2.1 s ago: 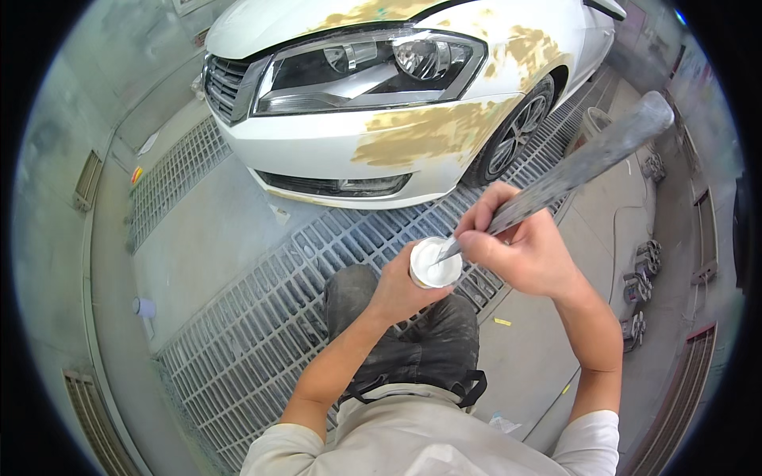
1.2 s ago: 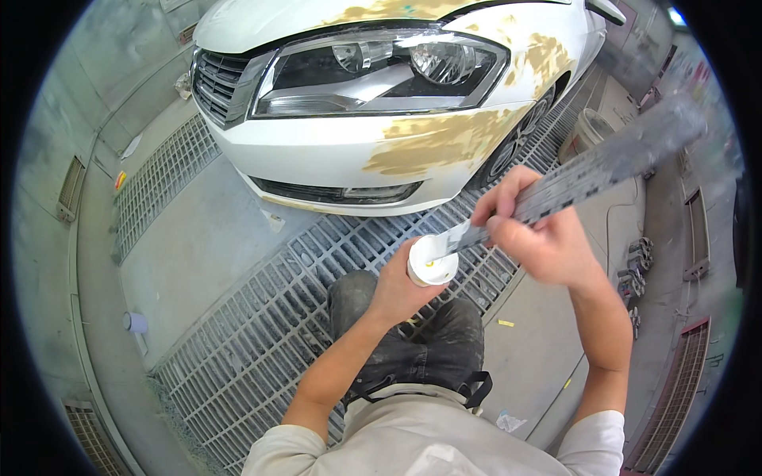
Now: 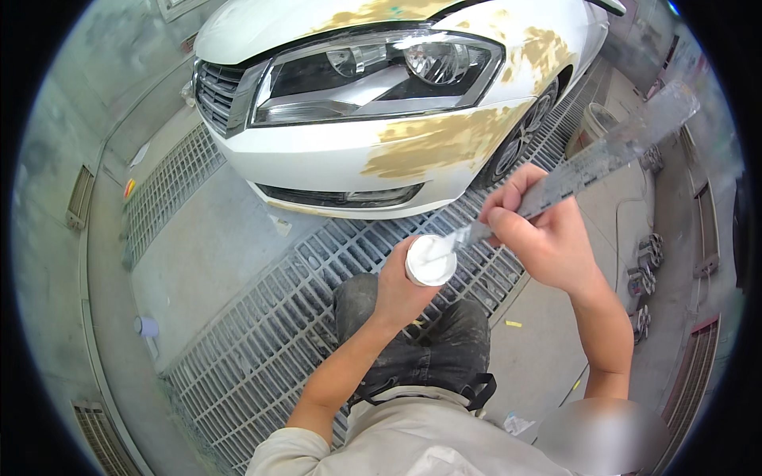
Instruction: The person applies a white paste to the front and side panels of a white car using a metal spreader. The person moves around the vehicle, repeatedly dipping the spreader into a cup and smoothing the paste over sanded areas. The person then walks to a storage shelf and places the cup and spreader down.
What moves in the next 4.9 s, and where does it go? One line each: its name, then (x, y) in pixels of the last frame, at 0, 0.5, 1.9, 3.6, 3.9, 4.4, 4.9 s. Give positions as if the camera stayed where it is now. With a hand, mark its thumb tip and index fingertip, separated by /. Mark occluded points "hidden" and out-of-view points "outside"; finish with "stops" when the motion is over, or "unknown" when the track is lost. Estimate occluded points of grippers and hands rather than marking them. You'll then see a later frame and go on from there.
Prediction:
small white paper cup: (430, 261) (425, 255) (432, 286) (421, 244) stops
long flat metal mixing stick: (563, 181) (562, 184) (498, 152) (546, 152) (554, 156) (552, 172) (556, 161)
left hand: (446, 273)/(420, 238) (443, 272)/(413, 233) (425, 325)/(445, 278) (441, 266)/(417, 225) (443, 264)/(416, 224) (439, 257)/(410, 222) (440, 259)/(410, 224)
right hand: (491, 224)/(505, 218) (479, 226)/(494, 216) (441, 252)/(443, 242) (468, 201)/(484, 199) (475, 204)/(491, 199) (479, 207)/(488, 210) (477, 206)/(494, 202)

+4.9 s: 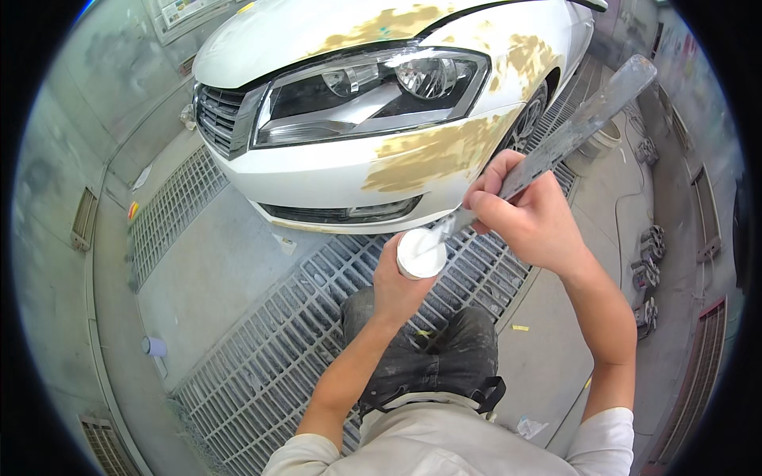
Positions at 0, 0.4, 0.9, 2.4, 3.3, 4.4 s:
small white paper cup: (421, 253) (422, 253) (422, 256) (433, 256) (419, 225) (423, 64)
long flat metal mixing stick: (539, 161) (542, 167) (543, 182) (514, 145) (463, 106) outside
left hand: (441, 265)/(410, 233) (441, 267)/(412, 234) (440, 267)/(410, 235) (442, 294)/(444, 246) (438, 250)/(416, 207) (451, 70)/(416, 58)
right hand: (469, 209)/(484, 205) (469, 223)/(483, 216) (480, 217)/(495, 214) (469, 191)/(465, 172) (445, 130)/(446, 152) outside

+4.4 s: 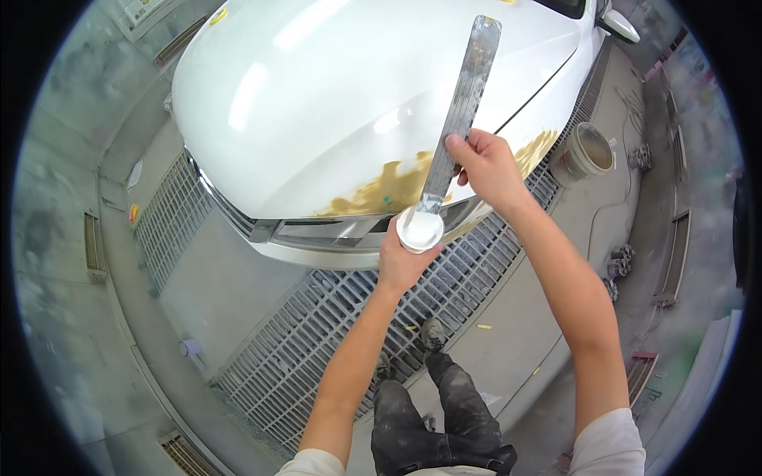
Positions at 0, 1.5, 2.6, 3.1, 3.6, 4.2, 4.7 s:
small white paper cup: (419, 230) (291, 237) (553, 208) (560, 156) (545, 130) (566, 98) (566, 83)
long flat metal mixing stick: (456, 125) (305, 147) (629, 109) (592, 58) (540, 40) (564, 22) (561, 17)
left hand: (441, 245)/(414, 213) (308, 249)/(290, 222) (568, 232)/(550, 188) (575, 171)/(552, 142) (562, 137)/(534, 119) (579, 100)/(555, 88) (578, 86)/(556, 77)
right hand: (448, 139)/(444, 157) (304, 128)/(306, 143) (623, 105)/(613, 123) (587, 49)/(580, 60) (536, 32)/(533, 44) (569, 32)/(566, 40) (559, 14)/(557, 23)

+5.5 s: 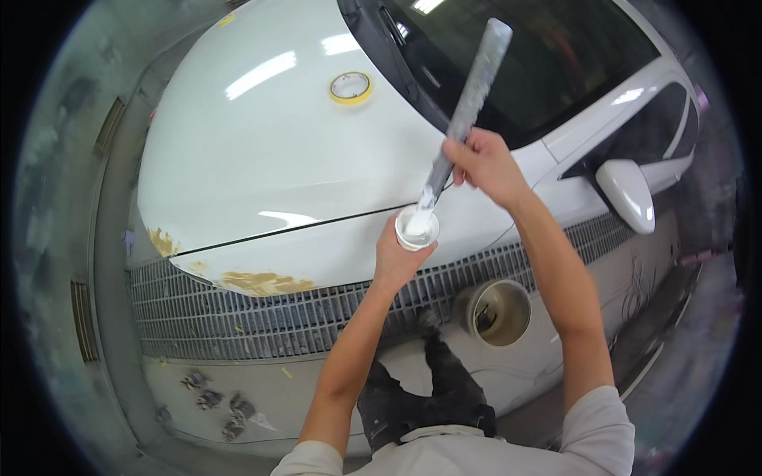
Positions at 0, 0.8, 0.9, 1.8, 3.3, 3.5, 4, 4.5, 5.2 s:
small white paper cup: (417, 228) (444, 210) (442, 209) (527, 189) (503, 245) (493, 245) (478, 244) (486, 245) (492, 240)
long flat metal mixing stick: (461, 127) (477, 113) (475, 109) (584, 117) (555, 162) (549, 183) (523, 209) (525, 219) (535, 205)
left hand: (434, 242)/(411, 213) (465, 219)/(436, 195) (464, 218)/(434, 195) (543, 207)/(525, 177) (517, 252)/(499, 234) (507, 254)/(490, 236) (491, 253)/(478, 235) (498, 254)/(485, 235) (504, 250)/(491, 230)
right hand: (442, 147)/(440, 155) (474, 107)/(468, 118) (474, 98)/(469, 110) (587, 108)/(578, 116) (555, 159)/(549, 168) (551, 179)/(544, 183) (531, 198)/(527, 201) (527, 220)/(522, 218) (544, 194)/(539, 196)

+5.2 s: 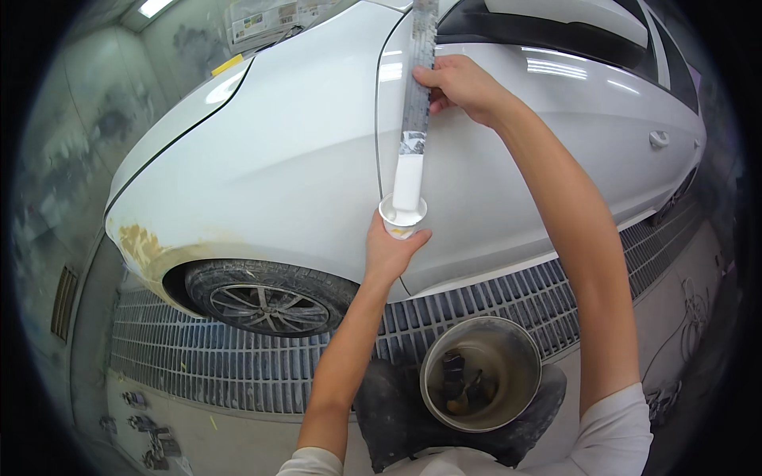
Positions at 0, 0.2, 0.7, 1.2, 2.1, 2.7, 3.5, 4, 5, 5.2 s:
small white paper cup: (402, 215) (399, 216) (400, 216) (415, 218) (404, 216) (404, 181) (699, 98) (711, 131) (656, 80) (654, 77)
long flat metal mixing stick: (417, 105) (404, 96) (406, 94) (448, 111) (418, 97) outside hidden hidden (644, 25) (641, 23)
left hand: (429, 230)/(402, 204) (426, 233)/(399, 207) (426, 232)/(400, 205) (437, 236)/(408, 204) (429, 233)/(403, 205) (439, 197)/(403, 166) unknown
right hand: (411, 72)/(417, 89) (396, 58)/(403, 75) (396, 54)/(407, 72) (430, 129)/(427, 136) (413, 57)/(419, 74) outside/(408, 17) unknown

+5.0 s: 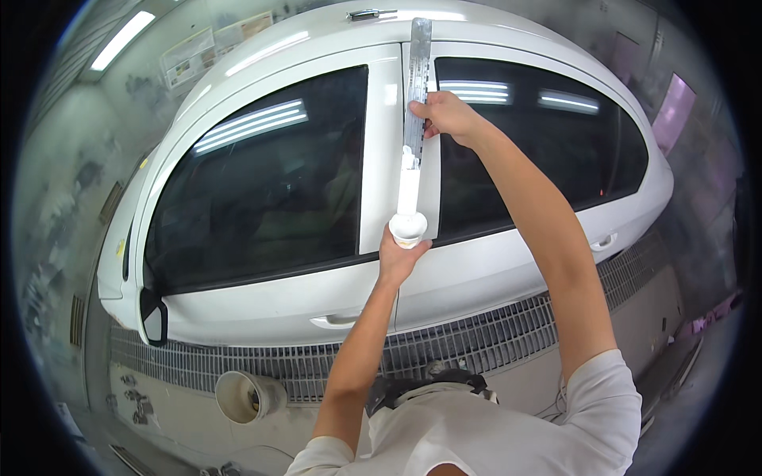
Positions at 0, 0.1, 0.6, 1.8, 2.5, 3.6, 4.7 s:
small white paper cup: (407, 230) (408, 224) (405, 221) (168, 475) (108, 439) (123, 421) (126, 414)
long flat metal mixing stick: (416, 119) (415, 114) (411, 114) (116, 450) (84, 431) (112, 435) (110, 413)
paint can with mixing lid and handle: (144, 407) (144, 407) (144, 407) (144, 407) (144, 407) (142, 412) (105, 408)
left hand: (428, 244)/(405, 222) (429, 234)/(405, 214) (429, 230)/(402, 211) (174, 469)/(161, 468) (109, 433)/(106, 437) (123, 415)/(120, 420) (126, 411)/(124, 417)
right hand: (409, 105)/(410, 118) (408, 100)/(411, 113) (403, 95)/(406, 108) (282, 402)/(293, 406) (145, 389)/(150, 392) (143, 404)/(144, 399) (108, 398)/(102, 394)

